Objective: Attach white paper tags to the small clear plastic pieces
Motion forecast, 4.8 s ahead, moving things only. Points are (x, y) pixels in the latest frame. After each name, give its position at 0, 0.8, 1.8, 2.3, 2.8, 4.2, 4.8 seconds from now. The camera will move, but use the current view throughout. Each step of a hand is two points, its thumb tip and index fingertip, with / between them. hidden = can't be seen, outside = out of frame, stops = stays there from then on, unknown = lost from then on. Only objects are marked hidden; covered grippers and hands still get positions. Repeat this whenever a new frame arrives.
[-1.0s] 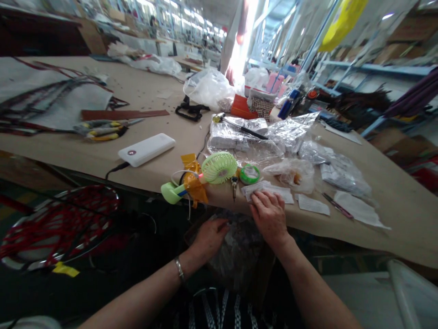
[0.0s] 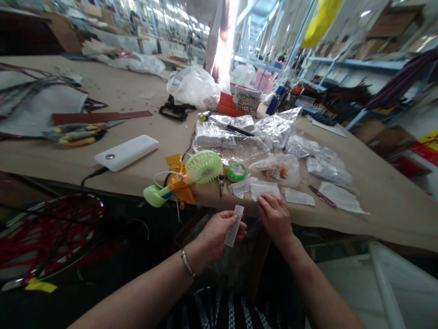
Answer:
white paper tag: (234, 226) (236, 223) (237, 232) (228, 230) (231, 241) (222, 244) (219, 216)
white paper tag: hidden hidden (267, 212) (226, 238) hidden hidden hidden
left hand: (241, 216)/(242, 218) (245, 218)/(243, 219) (245, 220)/(247, 222) (236, 222)/(235, 226) (237, 226)/(242, 231) (234, 231)/(233, 239) (222, 218)/(224, 225)
right hand: (260, 206)/(256, 198) (237, 239)/(232, 241) (271, 225)/(266, 221) (232, 246)/(224, 246) (242, 225)/(242, 224) (233, 229)/(230, 215) (223, 213)/(225, 217)

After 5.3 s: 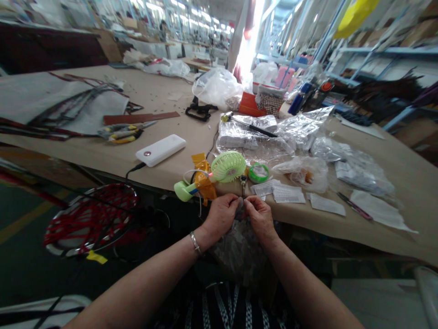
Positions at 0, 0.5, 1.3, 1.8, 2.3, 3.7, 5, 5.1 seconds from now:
left hand: (239, 200)/(242, 206) (239, 199)/(243, 204) (239, 202)/(243, 206) (238, 210)/(242, 212) (238, 204)/(242, 207) (236, 212)/(240, 215) (257, 225)/(257, 230) (259, 222)/(260, 227)
right hand: (245, 202)/(245, 204) (245, 200)/(245, 203) (245, 202)/(245, 204) (255, 212)/(253, 208) (244, 205)/(245, 209) (256, 208)/(252, 205) (269, 203)/(264, 204) (269, 205)/(264, 205)

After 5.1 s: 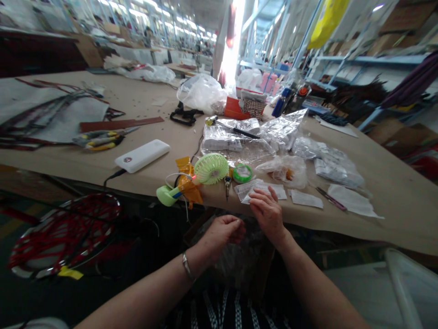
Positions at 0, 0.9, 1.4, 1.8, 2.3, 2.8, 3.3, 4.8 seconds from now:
white paper tag: hidden (241, 230) (245, 232) (246, 234) (243, 236) (243, 236) (238, 235) (233, 241)
white paper tag: hidden hidden hidden hidden hidden (268, 217) (236, 242) hidden
left hand: (243, 221)/(244, 226) (249, 218)/(251, 221) (254, 222)/(257, 222) (256, 226)/(257, 225) (251, 224)/(254, 228) (252, 225)/(255, 228) (244, 227)/(247, 227) (244, 231)/(244, 238)
right hand: (252, 203)/(247, 204) (270, 205)/(267, 203) (251, 236)/(247, 237) (250, 244)/(245, 245) (296, 213)/(296, 201) (273, 228)/(266, 224) (242, 246)/(234, 248) (243, 230)/(239, 213)

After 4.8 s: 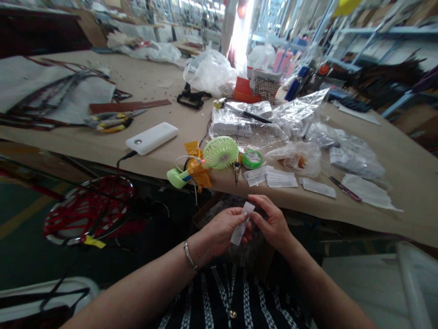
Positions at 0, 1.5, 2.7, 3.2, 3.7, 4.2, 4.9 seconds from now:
white paper tag: (242, 224) (240, 234) (233, 224) (231, 206) (234, 195) (233, 193) (233, 198)
left hand: (253, 215)/(252, 221) (251, 227)/(252, 233) (246, 218)/(245, 225) (239, 209)/(236, 221) (233, 193)/(236, 198) (232, 184)/(235, 191) (231, 191)/(235, 196)
right hand: (251, 214)/(248, 198) (252, 223)/(240, 217) (245, 212)/(242, 199) (236, 202)/(238, 206) (237, 192)/(238, 196) (237, 185)/(237, 189) (238, 192)/(236, 195)

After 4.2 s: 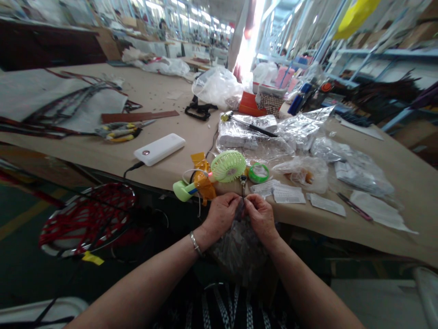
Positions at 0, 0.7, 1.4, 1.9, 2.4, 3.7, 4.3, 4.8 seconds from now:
white paper tag: hidden hidden hidden hidden (267, 209) (265, 238) (261, 238) (260, 240)
left hand: (239, 199)/(242, 206) (239, 206)/(243, 212) (243, 220)/(246, 225) (265, 220)/(264, 224) (264, 208)/(273, 215) (273, 228)/(278, 228) (270, 227)/(272, 231) (267, 228)/(270, 232)
right hand: (245, 200)/(245, 204) (246, 208)/(244, 210) (264, 204)/(260, 202) (267, 201)/(264, 203) (272, 218)/(266, 217) (269, 241)/(263, 243) (306, 223)/(310, 208) (325, 219)/(320, 212)

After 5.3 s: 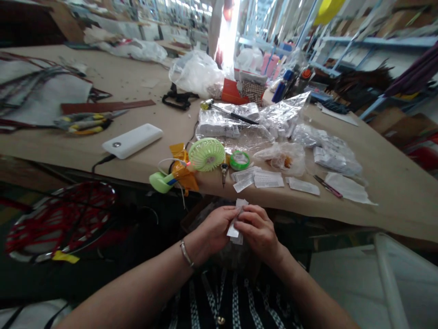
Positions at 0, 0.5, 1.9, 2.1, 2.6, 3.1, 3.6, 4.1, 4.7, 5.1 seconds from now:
white paper tag: (237, 222) (234, 222) (230, 229) (228, 228) (224, 208) (220, 197) (221, 195) (221, 198) (221, 204) hidden
left hand: (248, 214)/(250, 214) (243, 212)/(245, 214) (242, 220)/(242, 226) (239, 217)/(241, 222) (228, 211)/(231, 218) (219, 191)/(223, 196) (220, 187)/(223, 193) (220, 190)/(224, 197) (219, 201)/(223, 206) (218, 213)/(222, 213)
right hand: (242, 227)/(235, 226) (238, 232)/(231, 228) (238, 219)/(235, 205) (240, 212)/(239, 203) (228, 206)/(230, 209) (223, 191)/(224, 195) (224, 188)/(224, 191) (224, 191)/(224, 193) (234, 201)/(231, 200) (244, 197)/(240, 188)

